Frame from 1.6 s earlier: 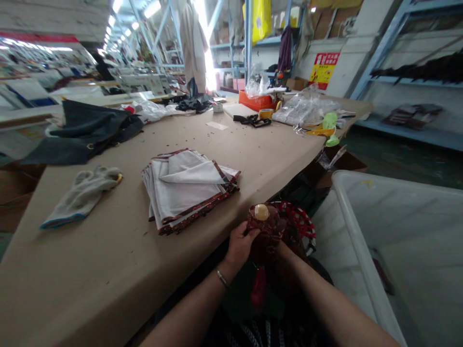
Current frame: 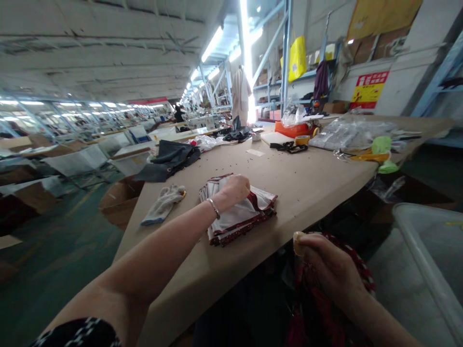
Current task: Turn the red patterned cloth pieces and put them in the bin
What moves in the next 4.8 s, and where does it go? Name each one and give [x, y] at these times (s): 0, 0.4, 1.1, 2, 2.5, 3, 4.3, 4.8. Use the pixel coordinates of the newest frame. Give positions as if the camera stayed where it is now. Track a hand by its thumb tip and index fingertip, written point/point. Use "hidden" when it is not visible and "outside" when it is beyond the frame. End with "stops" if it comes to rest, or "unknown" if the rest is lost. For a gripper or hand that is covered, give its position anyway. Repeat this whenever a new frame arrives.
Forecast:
red patterned cloth piece with white lining: hidden [232, 194] [255, 221] [303, 244] [299, 242] [295, 241] hidden hidden
right hand: [303, 247]/[295, 240] [244, 202]/[239, 197] [282, 258]/[270, 254] [301, 222]/[302, 229] unknown

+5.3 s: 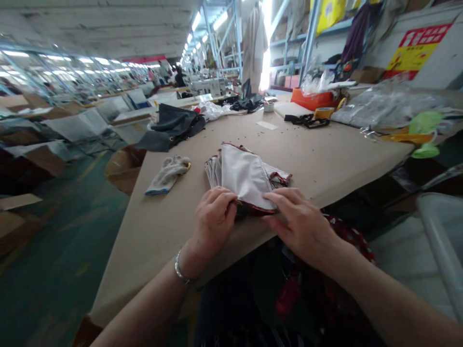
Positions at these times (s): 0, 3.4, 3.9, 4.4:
red patterned cloth piece with white lining: [247, 179] [302, 235] [385, 213] hidden
left hand: [234, 201]/[240, 202] [294, 243]/[296, 240] [267, 192]/[264, 180] [253, 187]/[255, 188]
right hand: [272, 214]/[267, 198] [327, 243]/[320, 228] [404, 205]/[397, 199] unknown

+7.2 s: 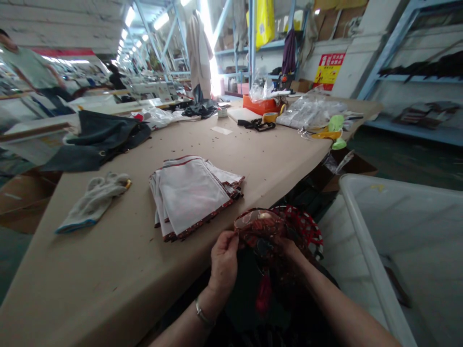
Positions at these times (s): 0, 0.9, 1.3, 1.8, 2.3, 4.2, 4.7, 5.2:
red patterned cloth piece with white lining: [191, 194] [191, 194] [190, 193] [201, 197] [266, 274] [256, 240] [272, 249] [287, 257]
left hand: [237, 233]/[237, 235] [182, 237]/[184, 228] [181, 228]/[187, 233] [177, 239]/[180, 239] [253, 273]/[250, 281] [236, 256]/[235, 256] [170, 230]/[173, 228] [171, 220]/[178, 218]

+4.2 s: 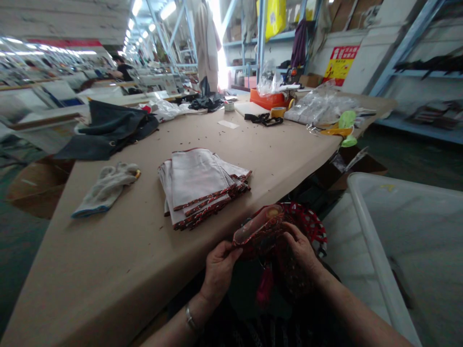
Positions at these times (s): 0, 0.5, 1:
red patterned cloth piece with white lining: [262, 234] [276, 244] [291, 253]
left hand: [242, 249]/[241, 249] [181, 220]/[184, 218] [180, 211]/[186, 209]

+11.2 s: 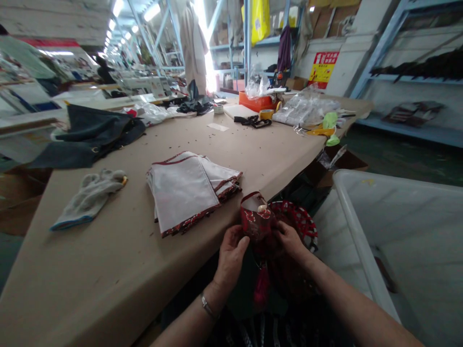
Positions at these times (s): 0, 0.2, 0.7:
left hand: [250, 236]/[246, 229] [257, 229]/[255, 218] [195, 187]/[196, 174]

